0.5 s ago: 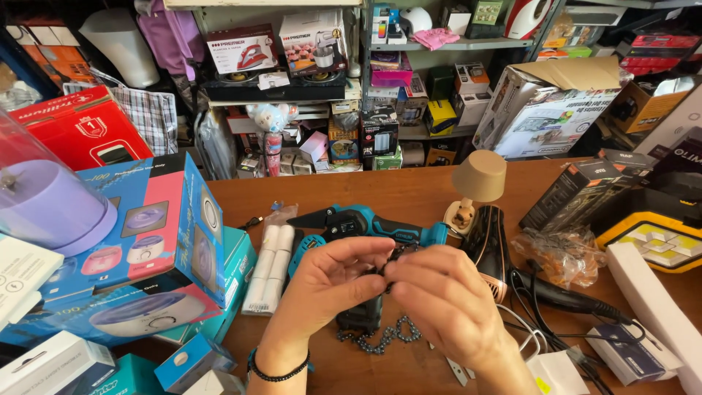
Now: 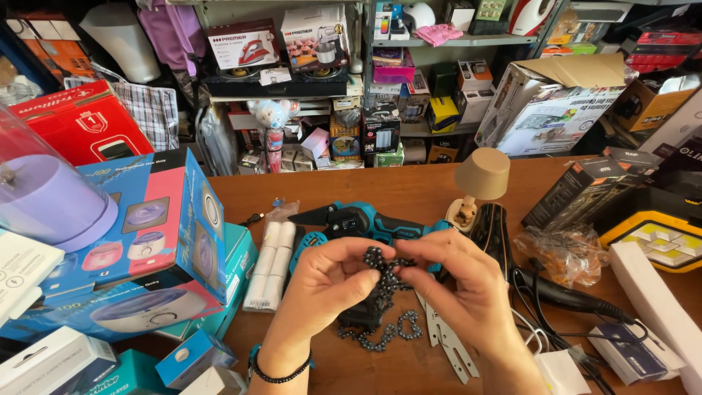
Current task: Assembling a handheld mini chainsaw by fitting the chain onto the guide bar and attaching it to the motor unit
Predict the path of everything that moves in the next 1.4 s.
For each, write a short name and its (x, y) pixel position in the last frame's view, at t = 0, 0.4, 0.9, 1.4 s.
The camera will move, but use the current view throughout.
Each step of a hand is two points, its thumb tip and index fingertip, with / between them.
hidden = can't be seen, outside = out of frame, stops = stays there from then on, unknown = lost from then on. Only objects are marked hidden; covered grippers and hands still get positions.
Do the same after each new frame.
dark metal saw chain: (383, 276) (384, 276) (405, 278) (397, 283)
left hand: (377, 275)/(388, 254) (372, 275)/(383, 262) (389, 285)/(396, 269) (394, 276)/(397, 276)
right hand: (403, 272)/(399, 249) (414, 267)/(409, 259) (424, 261)/(417, 257) (417, 272)/(409, 267)

